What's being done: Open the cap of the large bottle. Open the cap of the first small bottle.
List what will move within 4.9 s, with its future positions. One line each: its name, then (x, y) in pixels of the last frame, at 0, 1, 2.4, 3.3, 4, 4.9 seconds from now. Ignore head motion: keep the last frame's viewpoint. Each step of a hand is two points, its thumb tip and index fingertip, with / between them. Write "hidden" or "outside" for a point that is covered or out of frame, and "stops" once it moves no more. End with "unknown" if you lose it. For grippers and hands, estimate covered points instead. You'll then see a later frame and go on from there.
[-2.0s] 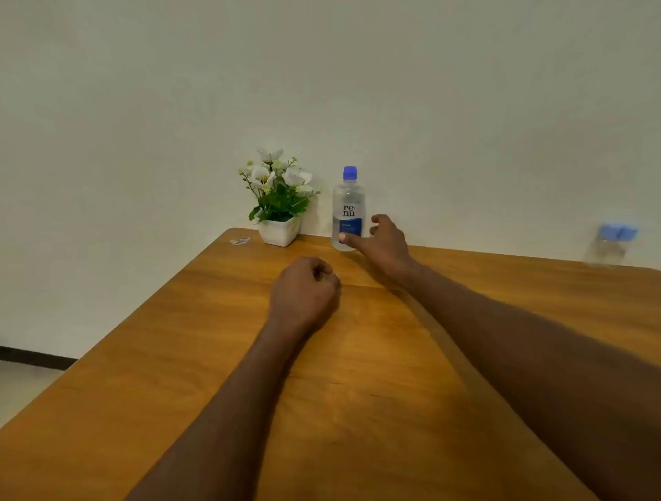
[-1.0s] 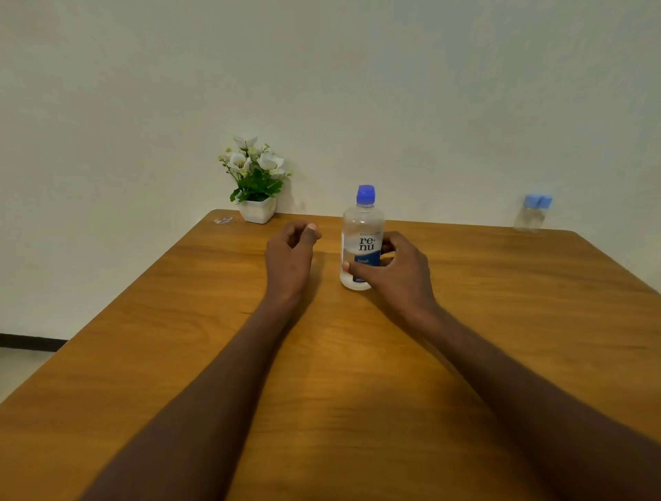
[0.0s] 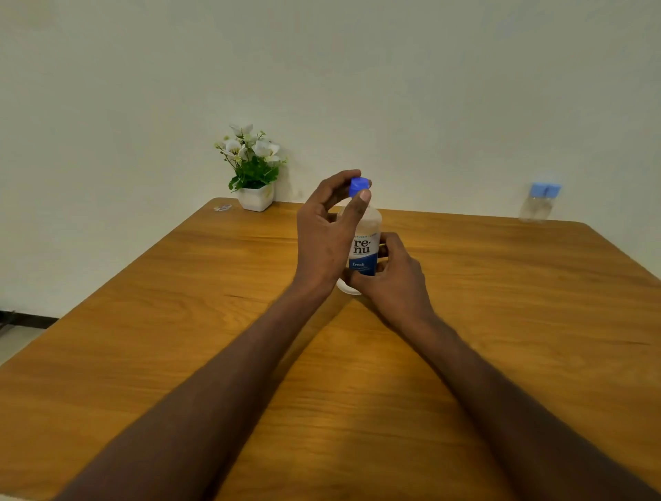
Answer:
dark blue bottle cap: (360, 187) (324, 272) stops
small clear bottle: (545, 209) (545, 209) (545, 209) (544, 209) (513, 223) (444, 261)
small light blue cap: (553, 190) (553, 190) (553, 190) (551, 193) (527, 202) (449, 239)
left hand: (361, 193)/(352, 176) (334, 281)/(327, 265) (459, 234)/(457, 236) (461, 239)/(462, 245) (448, 240)/(454, 236) (451, 246)/(443, 225)
right hand: (340, 268)/(370, 234) (340, 274)/(370, 249) (509, 243)/(513, 237) (541, 214)/(551, 210) (507, 225)/(517, 222) (439, 274)/(443, 265)

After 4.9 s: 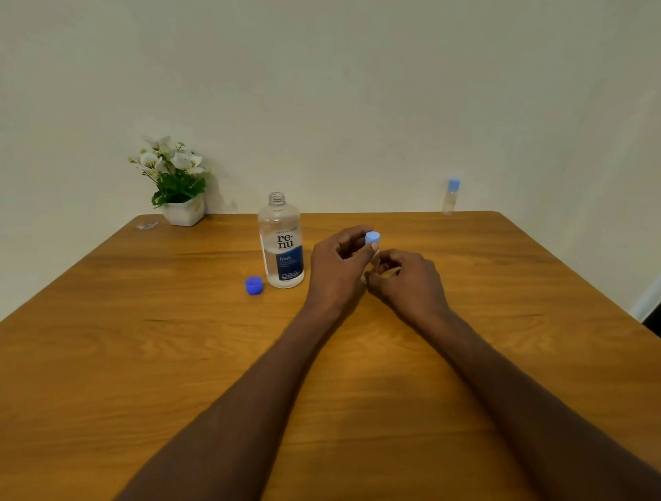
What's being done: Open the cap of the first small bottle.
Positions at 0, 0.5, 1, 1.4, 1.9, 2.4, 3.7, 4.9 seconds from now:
small light blue cap: (372, 239) (352, 240) (352, 244) (350, 243) (348, 242) (347, 243) (353, 245) (355, 252)
left hand: (373, 245)/(365, 226) (354, 242)/(356, 234) (353, 243)/(357, 243) (350, 241)/(351, 235) (348, 242)/(350, 235) (348, 243)/(348, 235) (355, 248)/(356, 239) (362, 251)/(348, 246)
right hand: (367, 273)/(371, 263) (385, 252)/(383, 248) (381, 264)/(384, 245) (393, 244)/(384, 254) (389, 253)/(385, 252) (384, 261)/(384, 252) (375, 267)/(374, 250) (359, 283)/(383, 243)

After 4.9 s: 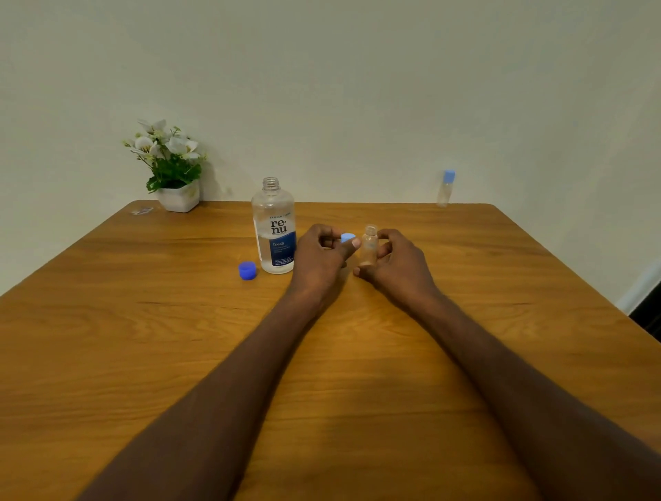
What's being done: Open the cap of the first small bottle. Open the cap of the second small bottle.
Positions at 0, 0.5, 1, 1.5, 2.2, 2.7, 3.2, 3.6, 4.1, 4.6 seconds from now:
small light blue cap: (348, 239) (302, 282) (292, 284) (278, 285) (276, 290) stops
small clear bottle: (444, 194) (444, 194) (444, 194) (444, 194) (444, 194) (444, 194) (452, 191) (450, 235) (442, 249) (449, 245)
small light blue cap: (449, 177) (449, 177) (449, 177) (449, 177) (449, 177) (449, 177) (462, 175) (439, 208) (426, 229) (423, 224)
left hand: (355, 237)/(341, 232) (315, 282)/(308, 267) (293, 289)/(289, 269) (290, 281)/(264, 259) (433, 238)/(437, 231) (426, 230)/(416, 207) (428, 225)/(424, 211) (434, 231)/(437, 228) (430, 233)/(427, 228) (430, 229)/(425, 219)
right hand: (352, 269)/(376, 231) (350, 278)/(377, 228) (360, 268)/(367, 253) (356, 273)/(372, 245) (464, 231)/(463, 225) (437, 197)/(457, 196) (444, 194)/(447, 196) (456, 235)/(437, 238) (447, 240)/(434, 255) (465, 231)/(443, 245)

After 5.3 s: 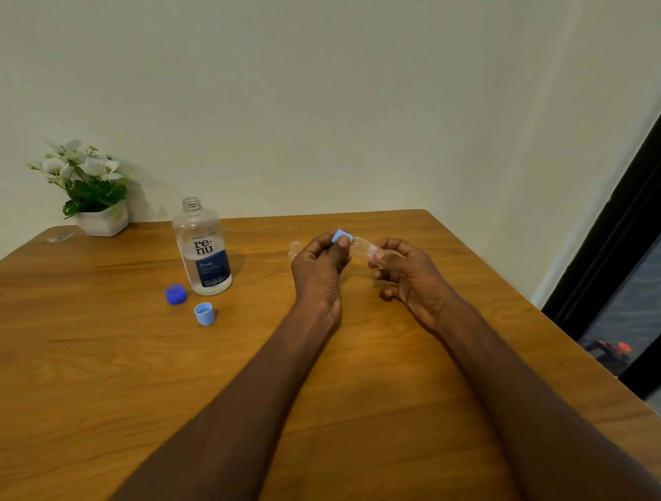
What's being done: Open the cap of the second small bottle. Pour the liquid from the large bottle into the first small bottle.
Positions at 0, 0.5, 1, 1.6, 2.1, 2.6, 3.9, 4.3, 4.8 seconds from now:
small clear bottle: (367, 250) (369, 253) (369, 257) (374, 267) (361, 264) (327, 264) (320, 261) stops
small light blue cap: (342, 238) (342, 239) (344, 242) (349, 243) (312, 217) (212, 317) hidden (184, 324) (184, 324)
left hand: (349, 241)/(342, 232) (349, 244)/(342, 232) (352, 246)/(344, 234) (356, 250)/(350, 237) (309, 215)/(316, 201) (223, 322)/(212, 304) (214, 301)/(171, 293) (142, 261)/(140, 260) (147, 274)/(152, 254)
right hand: (377, 250)/(372, 248) (384, 242)/(367, 251) (379, 250)/(372, 253) (369, 255)/(362, 252) (357, 259)/(365, 242) (319, 265)/(330, 245) (304, 283)/(324, 248) (328, 248)/(349, 209) (164, 248)/(217, 215)

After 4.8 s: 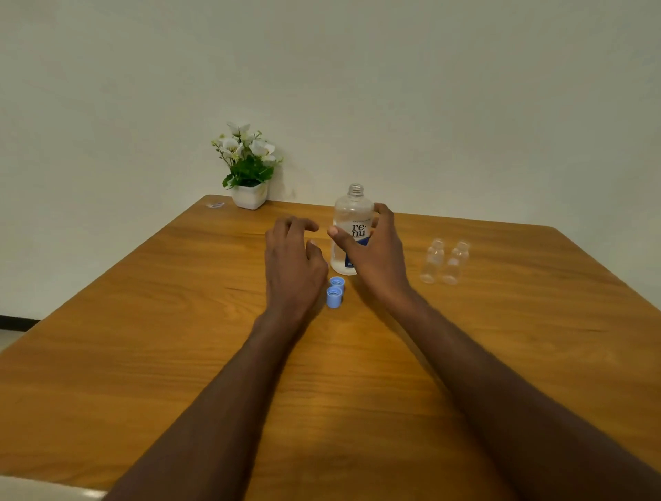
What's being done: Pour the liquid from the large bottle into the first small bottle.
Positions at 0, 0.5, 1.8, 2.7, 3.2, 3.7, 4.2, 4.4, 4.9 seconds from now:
large clear Renu bottle: (352, 233) (383, 223) (490, 256) (472, 259) stops
small clear bottle: (433, 261) (433, 261) (408, 267) (414, 264) stops
left hand: (309, 246)/(315, 229) (320, 235)/(322, 224) (418, 272)/(406, 249) (428, 269)/(413, 241) (430, 269)/(415, 241) (430, 273)/(419, 245) (429, 275)/(420, 248) stops
right hand: (331, 226)/(371, 203) (361, 214)/(395, 198) (471, 248)/(502, 221) (454, 278)/(476, 226) (457, 280)/(475, 226) (462, 278)/(475, 228) (468, 278)/(475, 228) stops

